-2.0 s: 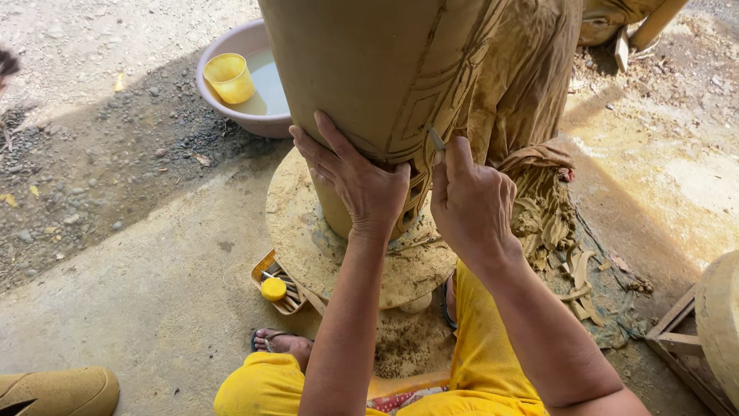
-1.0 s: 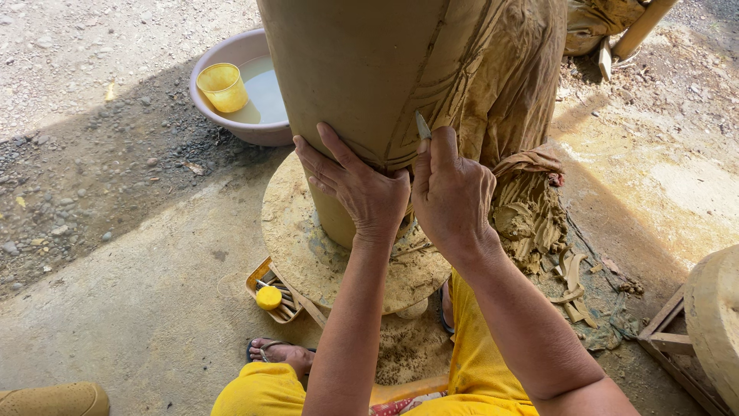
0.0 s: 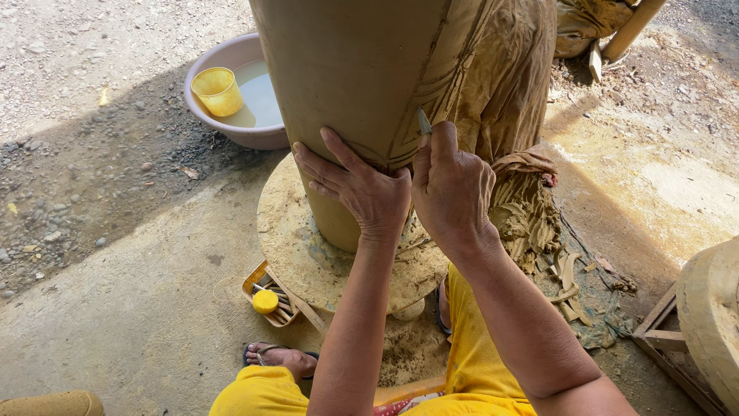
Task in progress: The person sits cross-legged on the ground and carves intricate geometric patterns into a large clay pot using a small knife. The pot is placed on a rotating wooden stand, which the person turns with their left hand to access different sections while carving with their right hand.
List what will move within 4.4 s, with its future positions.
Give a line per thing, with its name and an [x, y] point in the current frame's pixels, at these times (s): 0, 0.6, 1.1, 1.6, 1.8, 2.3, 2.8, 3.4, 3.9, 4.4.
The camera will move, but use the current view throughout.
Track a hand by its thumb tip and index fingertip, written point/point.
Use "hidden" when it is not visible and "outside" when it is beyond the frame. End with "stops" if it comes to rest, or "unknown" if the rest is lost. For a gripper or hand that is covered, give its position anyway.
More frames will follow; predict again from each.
small carving knife: [424, 122] [424, 121] [424, 126] [420, 130] [419, 130] [418, 134] [415, 140] [413, 144] [412, 150] [425, 165]
tall carved clay pot: [366, 98] [366, 110] stops
left hand: [398, 157]/[320, 131] [401, 154]/[321, 133] [415, 146]/[324, 132] [416, 146]/[323, 132] [415, 142]/[324, 132] [412, 136]/[323, 130] [416, 139]/[326, 132] [411, 139]/[330, 135] [414, 145]/[337, 142] [392, 158]/[315, 133]
right hand: [426, 137]/[433, 149] [424, 134]/[434, 148] [422, 140]/[430, 148] [417, 145]/[427, 148] [417, 147]/[425, 149] [414, 152]/[424, 151] [411, 158]/[422, 158] [410, 160]/[421, 160] [407, 169]/[418, 165] [435, 166]/[428, 186]

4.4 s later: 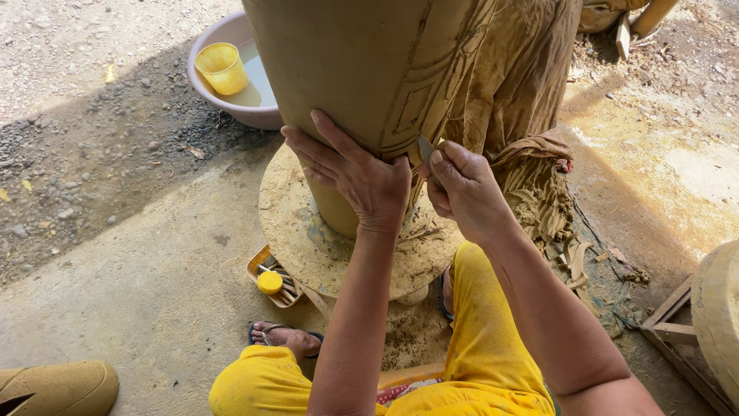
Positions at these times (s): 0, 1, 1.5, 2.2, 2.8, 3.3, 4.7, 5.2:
small carving knife: [426, 151] [421, 156] [421, 146] [417, 144] [405, 152] [419, 153] [445, 110] [445, 99]
left hand: [393, 142]/[309, 117] [393, 159]/[301, 105] [392, 152]/[306, 109] [390, 131]/[304, 108] [407, 133]/[308, 105] [401, 132]/[301, 101] [389, 131]/[315, 92] [384, 139]/[315, 92]
right hand: [436, 152]/[428, 174] [432, 156]/[427, 185] [432, 146]/[426, 172] [426, 145]/[420, 167] [409, 157]/[394, 172] [433, 153]/[423, 175] [464, 106]/[454, 134] [463, 95]/[455, 125]

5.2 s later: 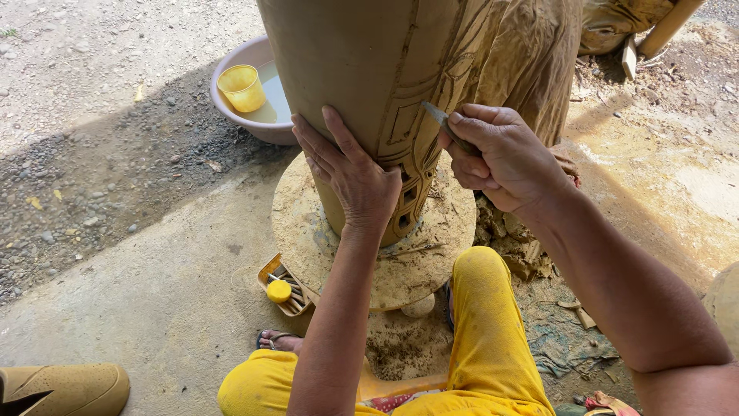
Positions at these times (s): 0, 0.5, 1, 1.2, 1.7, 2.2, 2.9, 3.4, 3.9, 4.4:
small carving knife: [439, 117] [438, 118] [437, 116] [431, 114] [425, 118] [432, 124] [433, 120] [419, 119] [443, 132] [443, 123]
left hand: [386, 153]/[322, 110] [385, 157]/[323, 111] [383, 159]/[324, 111] [390, 146]/[323, 112] [383, 153]/[324, 114] [390, 158]/[327, 117] [391, 160]/[334, 121] [397, 150]/[338, 119] [395, 155]/[338, 116] [387, 166]/[328, 120]
right hand: [455, 113]/[448, 140] [454, 115]/[447, 139] [448, 115]/[445, 138] [438, 111]/[441, 134] [431, 112]/[426, 142] [447, 120]/[442, 148] [445, 117]/[441, 143] [423, 120]/[417, 141] [460, 132]/[450, 159] [454, 128]/[461, 147]

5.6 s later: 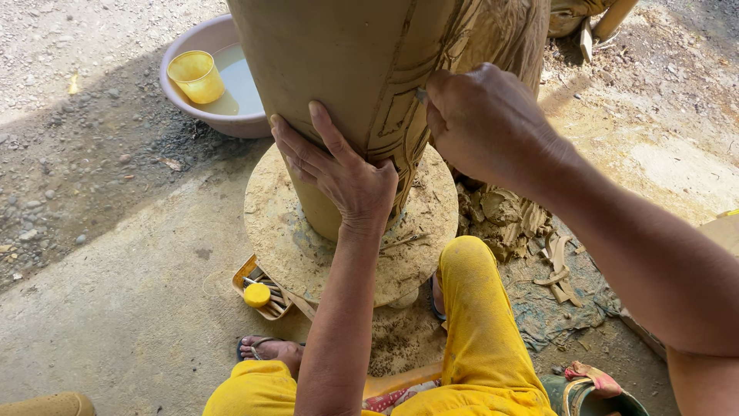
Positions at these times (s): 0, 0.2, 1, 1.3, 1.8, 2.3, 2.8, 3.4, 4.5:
small carving knife: [421, 96] [417, 101] [417, 97] [434, 126] [415, 114] [416, 105] [406, 116] [410, 120] [408, 124]
left hand: [374, 147]/[311, 109] [375, 142]/[309, 106] [374, 145]/[310, 107] [371, 149]/[310, 107] [369, 145]/[306, 111] [376, 150]/[311, 112] [376, 132]/[307, 113] [377, 145]/[308, 107] [371, 133]/[308, 115]
right hand: [441, 102]/[449, 120] [418, 111]/[427, 120] [418, 109]/[431, 120] [437, 140]/[449, 157] [417, 129]/[427, 141] [424, 112]/[437, 125] [406, 134]/[414, 141] [418, 130]/[419, 152] [422, 131]/[411, 156]

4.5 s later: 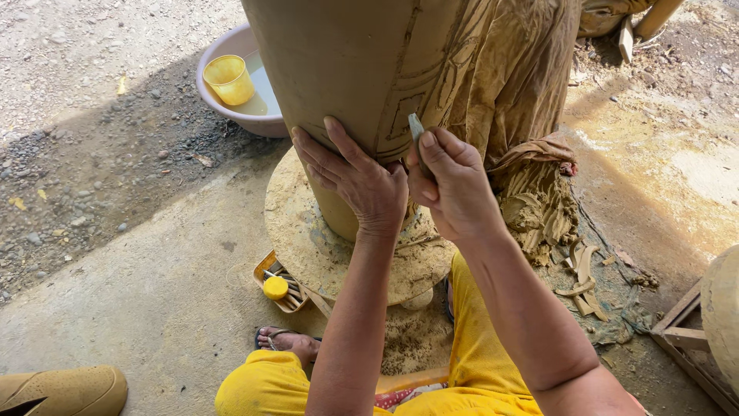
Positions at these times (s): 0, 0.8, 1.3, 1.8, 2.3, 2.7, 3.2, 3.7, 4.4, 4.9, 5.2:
small carving knife: [417, 131] [415, 142] [415, 139] [408, 130] [413, 155] [409, 147] [408, 140] [401, 136] [403, 142] stops
left hand: [383, 139]/[322, 121] [395, 155]/[306, 106] [386, 146]/[325, 116] [401, 137]/[331, 125] [389, 167]/[328, 132] [405, 159]/[313, 134] [401, 136]/[318, 126] [391, 134]/[321, 126] [396, 139]/[321, 132] [392, 152]/[327, 137] [386, 193]/[331, 157]
right hand: [431, 138]/[419, 162] [422, 150]/[417, 173] [424, 149]/[413, 171] [415, 135]/[407, 161] [416, 166]/[413, 180] [417, 156]/[408, 178] [415, 146]/[405, 170] [408, 143]/[395, 165] [415, 152]/[398, 169] [408, 142]/[390, 159] [398, 164]/[398, 178]

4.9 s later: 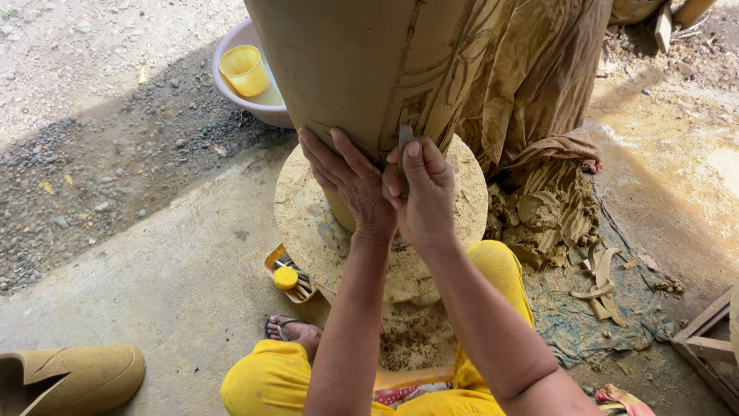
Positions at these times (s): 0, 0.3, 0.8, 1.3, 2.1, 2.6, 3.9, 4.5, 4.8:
small carving knife: [405, 139] [406, 141] [403, 170] [416, 155] [411, 148] [412, 145] [417, 155] [414, 146] [406, 141]
left hand: [399, 149]/[331, 134] [393, 191]/[336, 154] [371, 185]/[339, 150] [405, 165]/[306, 122] [408, 134]/[331, 130] [409, 153]/[337, 134] [405, 154]/[312, 127] [412, 135]/[323, 117] [405, 137]/[324, 121]
right hand: [414, 141]/[396, 158] [405, 162]/[405, 176] [413, 186]/[410, 192] [429, 170]/[429, 190] [414, 161]/[410, 179] [421, 158]/[410, 166] [424, 165]/[420, 182] [420, 151]/[417, 173] [411, 138]/[404, 158]

